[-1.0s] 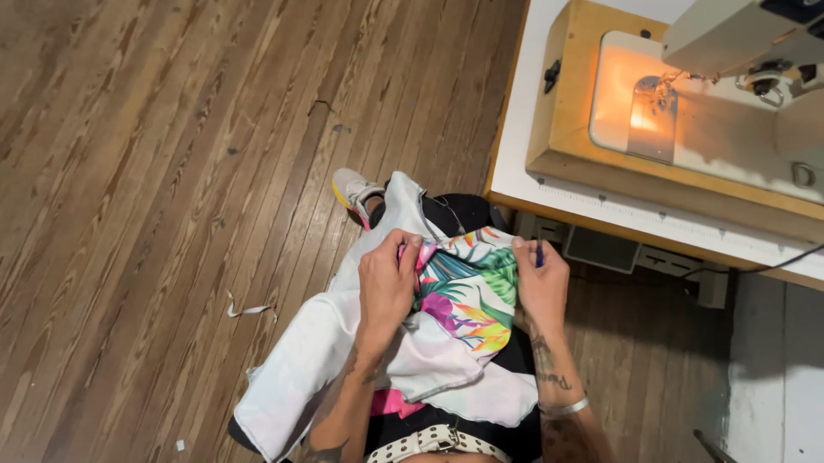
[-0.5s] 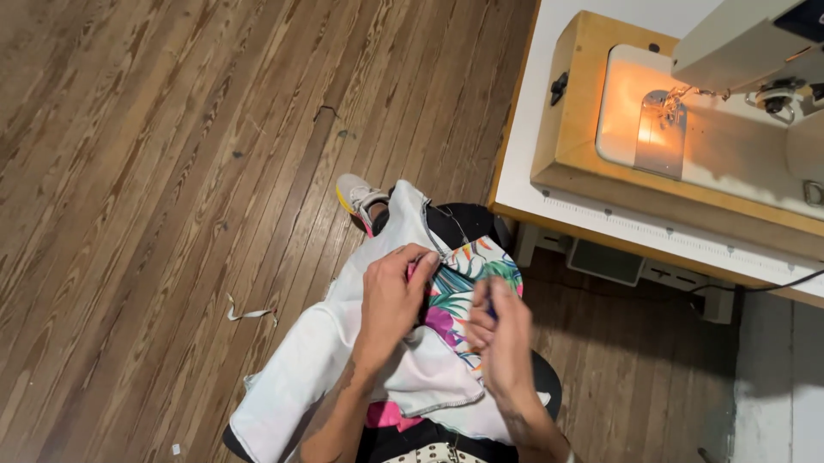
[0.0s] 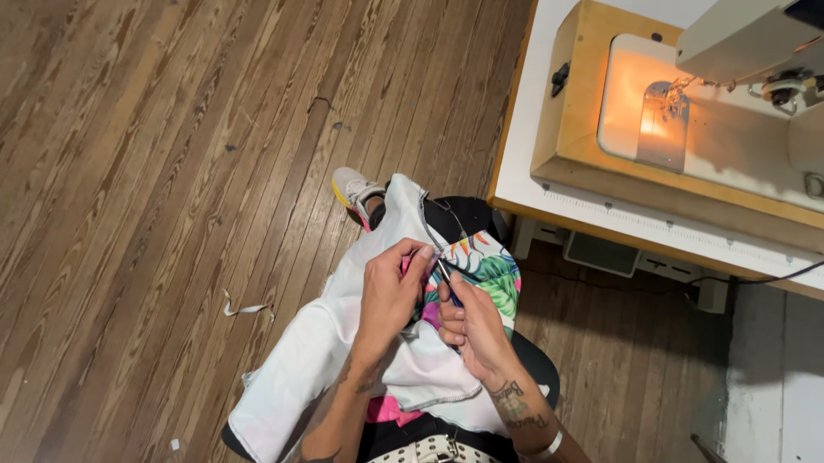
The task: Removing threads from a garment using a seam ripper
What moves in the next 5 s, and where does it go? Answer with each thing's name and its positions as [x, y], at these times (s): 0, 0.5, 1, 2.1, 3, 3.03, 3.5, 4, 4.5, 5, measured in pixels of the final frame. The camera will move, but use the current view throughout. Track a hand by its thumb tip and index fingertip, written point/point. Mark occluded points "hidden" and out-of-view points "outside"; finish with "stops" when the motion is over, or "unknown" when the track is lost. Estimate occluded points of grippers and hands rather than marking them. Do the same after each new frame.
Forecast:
floral and white garment: [422, 327] [422, 329] [422, 330] [420, 331] [419, 332] [418, 333] [419, 328] [424, 328] [405, 328] [405, 328]
blue-handled seam ripper: [452, 288] [454, 290] [453, 289] [451, 287] [455, 287] [459, 289] [531, 261] [499, 267] [471, 269] [470, 280]
left hand: [430, 249]/[433, 261] [429, 255]/[434, 260] [429, 253]/[436, 258] [428, 254]/[436, 257] [416, 250]/[425, 256] [416, 250]/[424, 257] [417, 246]/[418, 252] [425, 242]/[433, 230] [258, 195]/[189, 166] [437, 254]/[420, 234]
right hand: [452, 272]/[443, 297] [455, 270]/[440, 294] [451, 268]/[439, 291] [450, 265]/[438, 289] [454, 269]/[444, 291] [463, 268]/[450, 291] [500, 254]/[505, 258] [511, 266]/[484, 282] [481, 267]/[456, 282] [479, 262]/[454, 283]

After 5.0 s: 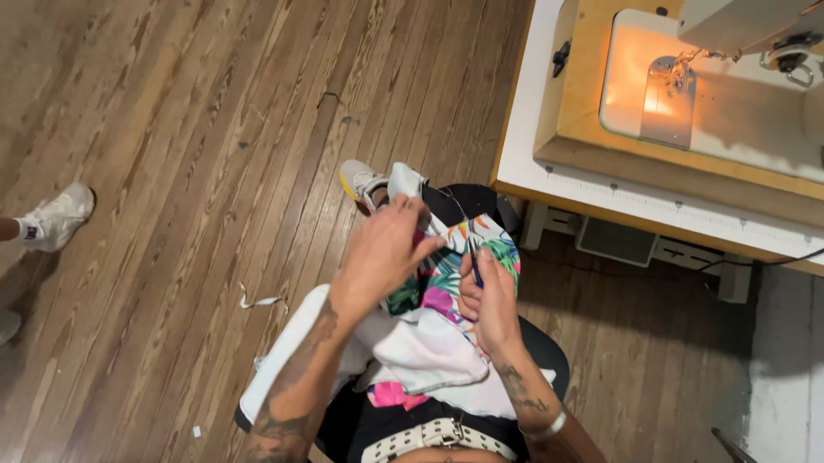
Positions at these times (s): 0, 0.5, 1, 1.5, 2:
floral and white garment: [412, 316] [406, 317] [394, 322] stops
blue-handled seam ripper: [475, 268] [455, 272] [439, 271] [429, 272] [432, 270]
left hand: [442, 241]/[424, 223] [429, 241]/[432, 238] [409, 236]/[411, 249] stops
right hand: [484, 249]/[460, 271] [456, 251]/[442, 274] [439, 253]/[427, 276] [428, 255]/[417, 278] [432, 250]/[421, 274]

